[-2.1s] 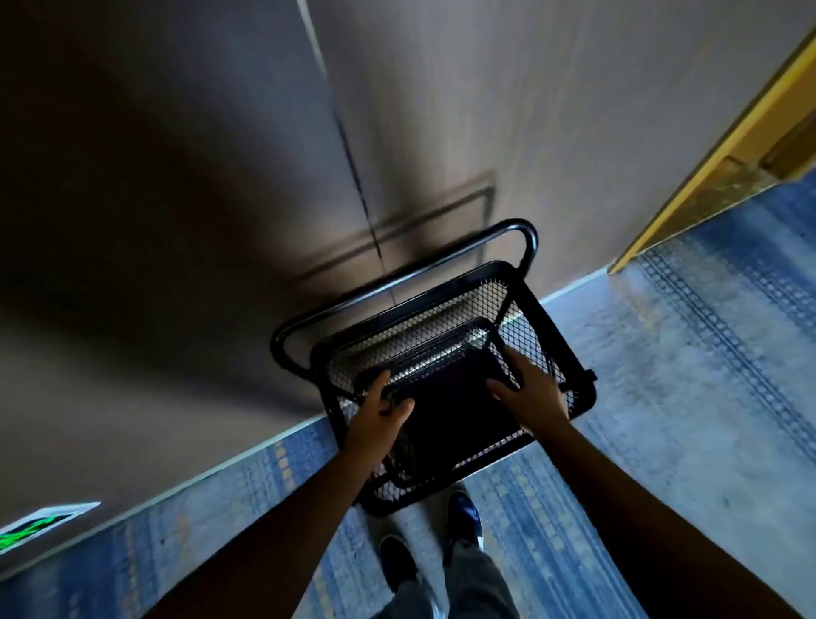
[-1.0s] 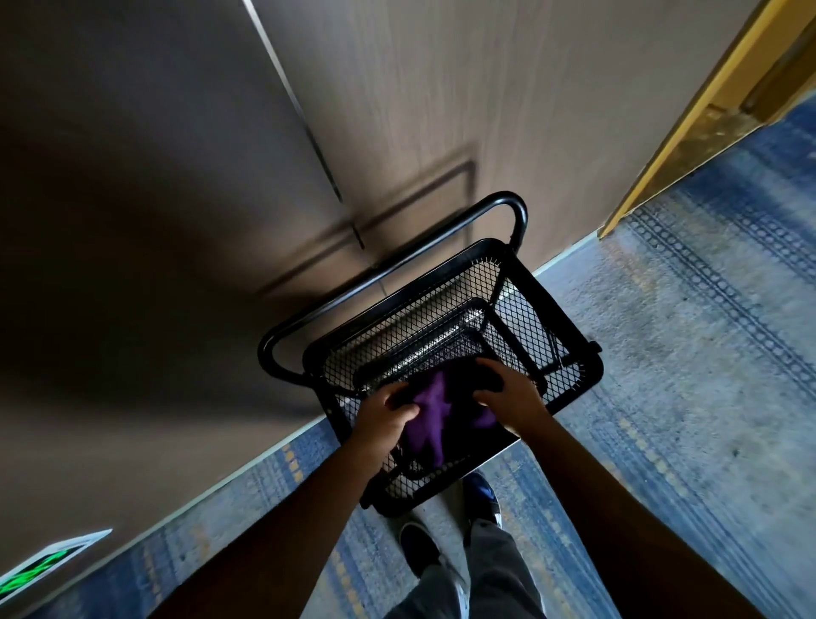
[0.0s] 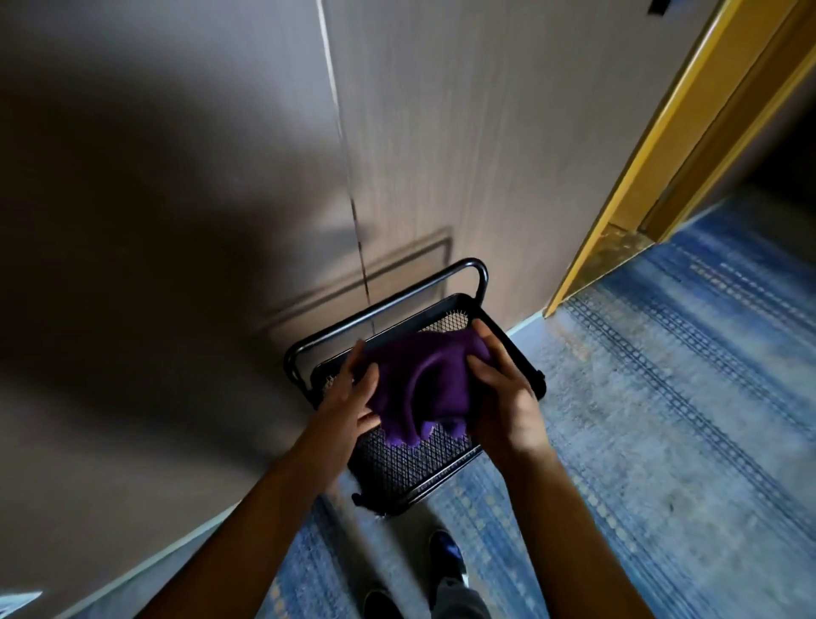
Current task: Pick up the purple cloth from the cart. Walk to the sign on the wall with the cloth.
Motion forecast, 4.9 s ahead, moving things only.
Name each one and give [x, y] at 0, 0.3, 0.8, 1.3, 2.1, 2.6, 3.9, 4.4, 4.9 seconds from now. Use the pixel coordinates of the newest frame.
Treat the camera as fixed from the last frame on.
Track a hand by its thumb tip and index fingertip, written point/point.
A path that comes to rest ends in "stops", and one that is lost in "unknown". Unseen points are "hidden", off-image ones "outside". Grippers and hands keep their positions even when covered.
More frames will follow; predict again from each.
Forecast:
purple cloth: [426, 384] [414, 399] [386, 409] [329, 414] outside outside hidden hidden hidden
left hand: [384, 363]/[373, 338] [386, 366]/[381, 325] [360, 351]/[357, 292] [264, 389]/[253, 342] outside unknown
right hand: [463, 366]/[465, 328] [458, 383]/[478, 324] [432, 390]/[433, 356] [362, 389]/[346, 345] outside outside unknown

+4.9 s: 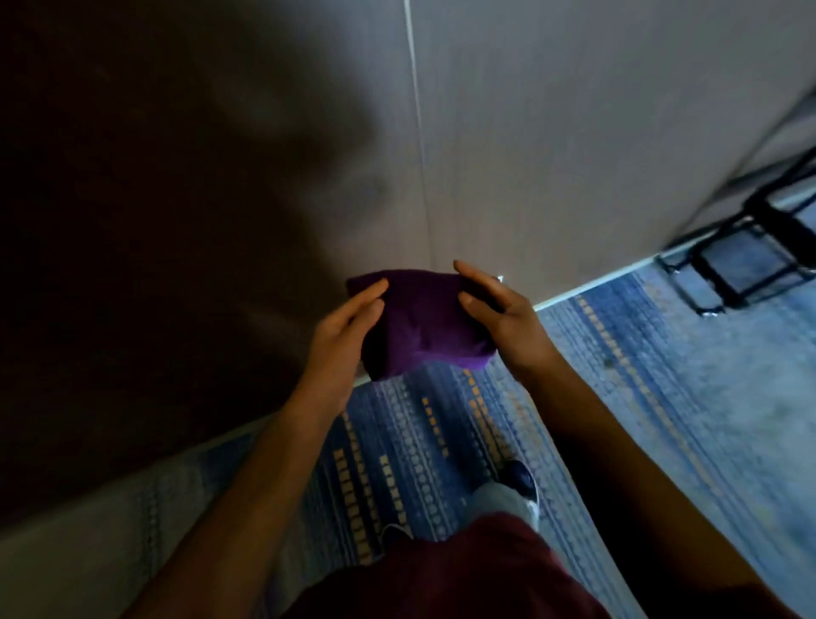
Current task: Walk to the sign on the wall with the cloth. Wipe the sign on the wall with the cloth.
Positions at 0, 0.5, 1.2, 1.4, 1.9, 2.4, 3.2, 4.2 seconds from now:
purple cloth: [427, 322] [522, 315] [508, 351] [482, 362] [459, 402] [460, 392] [461, 385] [454, 376]
left hand: [381, 301]/[388, 281] [491, 292]/[507, 267] [501, 323]/[515, 313] [481, 331]/[495, 322] [465, 381]/[486, 362] [461, 373]/[478, 363] [459, 373]/[474, 368] [456, 365]/[471, 351]
right hand: [461, 298]/[458, 265] [565, 316]/[576, 283] [538, 369]/[553, 347] [509, 379]/[528, 365] [464, 416]/[518, 418] [465, 410]/[499, 406] [467, 397]/[490, 391] [471, 393]/[487, 387]

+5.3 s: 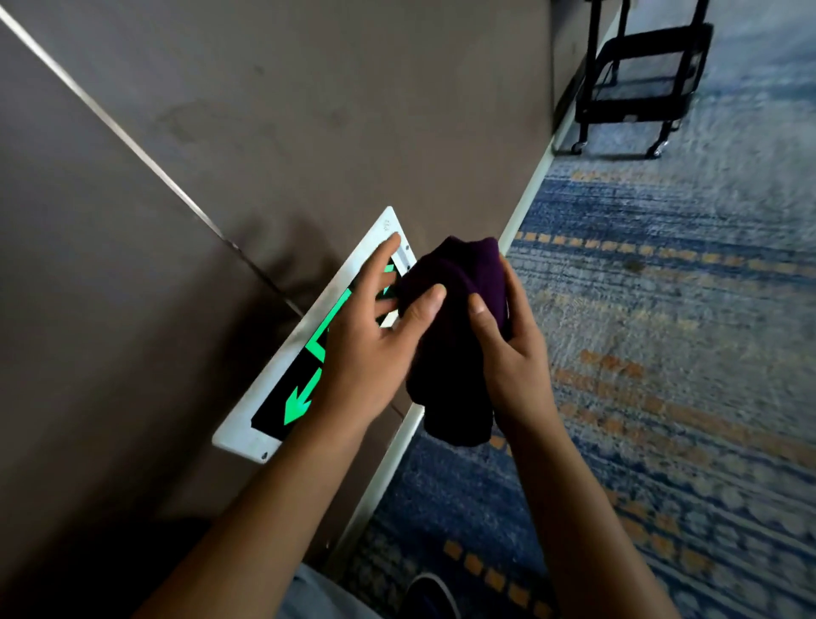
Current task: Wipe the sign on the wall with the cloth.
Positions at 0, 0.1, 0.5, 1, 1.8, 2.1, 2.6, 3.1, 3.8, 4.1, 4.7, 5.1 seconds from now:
purple cloth: [454, 338] [458, 340] [445, 347] [438, 352] [411, 354] [393, 335] [424, 297] [399, 283] [368, 271] [417, 281] [379, 252] [405, 302]
left hand: [440, 296]/[405, 240] [453, 295]/[410, 241] [439, 298]/[398, 251] [438, 316]/[404, 254] [362, 263]/[353, 174] [327, 218]/[349, 146] [341, 203]/[371, 140] [340, 208]/[362, 143] [333, 206]/[354, 150] [331, 207]/[359, 150] stops
right hand: [473, 299]/[491, 256] [479, 292]/[492, 250] [463, 310]/[461, 273] [445, 319]/[454, 263] [407, 309]/[422, 266] [378, 293]/[402, 247] [430, 247]/[451, 229] [404, 236]/[423, 219] [358, 237]/[373, 205] [420, 237]/[439, 211] [375, 218]/[379, 187] [414, 259]/[427, 241]

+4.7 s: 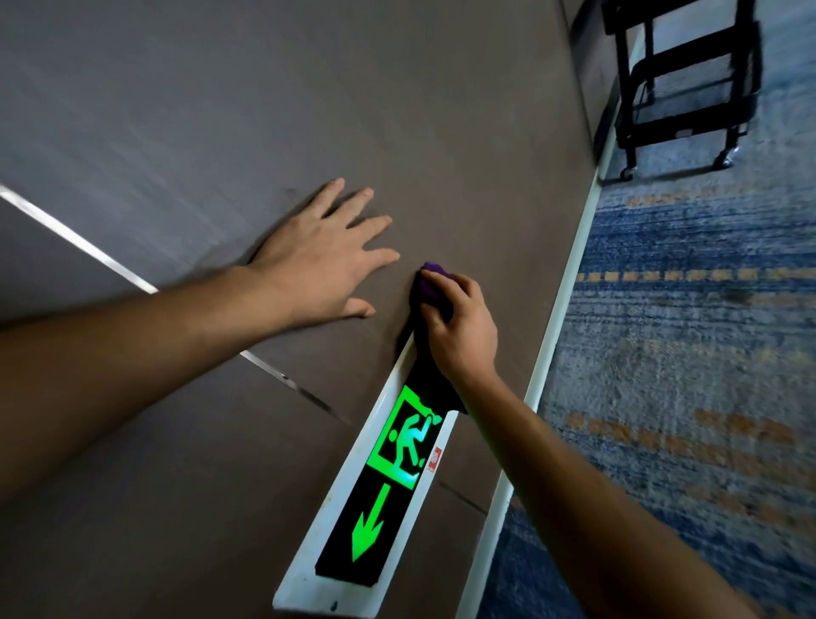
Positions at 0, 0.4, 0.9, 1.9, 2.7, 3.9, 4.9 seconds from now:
purple cloth: [433, 338] [470, 388] [435, 334] [439, 395] [416, 461] [372, 510] [350, 548]
left hand: [380, 307]/[401, 241] [382, 303]/[404, 238] [377, 301]/[401, 236] [332, 360]/[353, 291] [314, 396]/[333, 332] [262, 486]/[302, 404] [283, 484]/[306, 403]
right hand: [424, 302]/[425, 269] [474, 338]/[485, 314] [432, 292]/[433, 266] [433, 343]/[449, 310] [401, 405]/[414, 362] [364, 442]/[376, 404] [334, 513]/[349, 457]

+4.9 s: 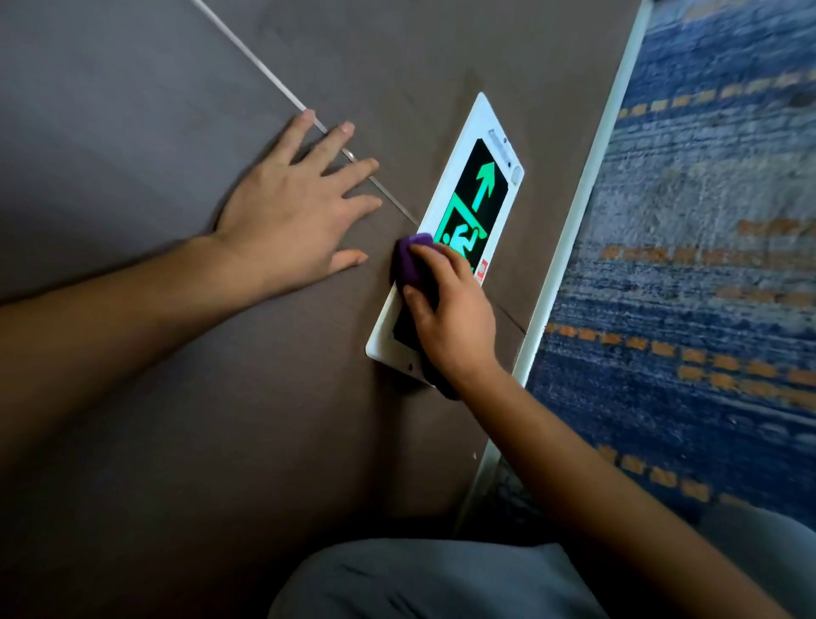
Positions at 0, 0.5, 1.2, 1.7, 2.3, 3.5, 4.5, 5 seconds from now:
purple cloth: [423, 314] [442, 340] [415, 393] [399, 380] [395, 368] [431, 417] [448, 401] [461, 378]
left hand: [366, 251]/[374, 188] [371, 258]/[378, 196] [373, 276]/[390, 194] [370, 287]/[387, 196] [372, 286]/[389, 201] [370, 282]/[393, 209] [373, 285]/[395, 218] [373, 288]/[393, 220]
right hand: [408, 287]/[415, 244] [423, 303]/[443, 252] [387, 372]/[385, 324] [382, 375]/[383, 326] [380, 368]/[377, 318] [425, 414]/[412, 376] [443, 400]/[439, 360] [450, 353]/[466, 309]

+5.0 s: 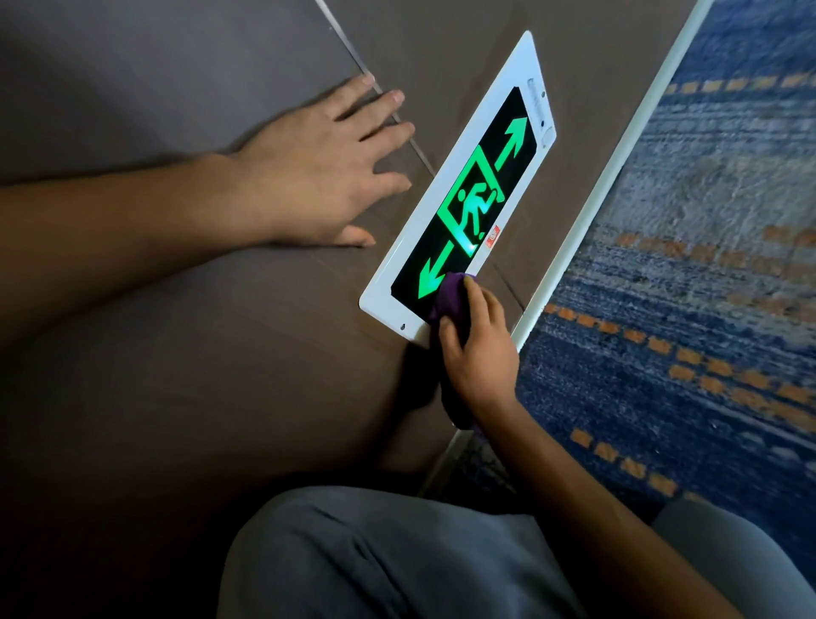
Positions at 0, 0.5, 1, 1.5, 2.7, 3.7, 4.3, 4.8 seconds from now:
purple cloth: [453, 345] [457, 399] [465, 344] [467, 396] [479, 313] [516, 252] [520, 261] [520, 259]
left hand: [375, 236]/[407, 163] [378, 236]/[411, 164] [374, 238]/[408, 167] [380, 237]/[408, 165] [432, 162]/[460, 99] [450, 143]/[476, 86] [464, 128]/[485, 96] [466, 124]/[489, 72]
right hand: [446, 318]/[469, 275] [441, 368]/[455, 327] [459, 303]/[478, 268] [451, 347]/[458, 310] [480, 271]/[499, 242] [520, 208]/[530, 180] [520, 219]/[527, 192] [524, 215]/[534, 198]

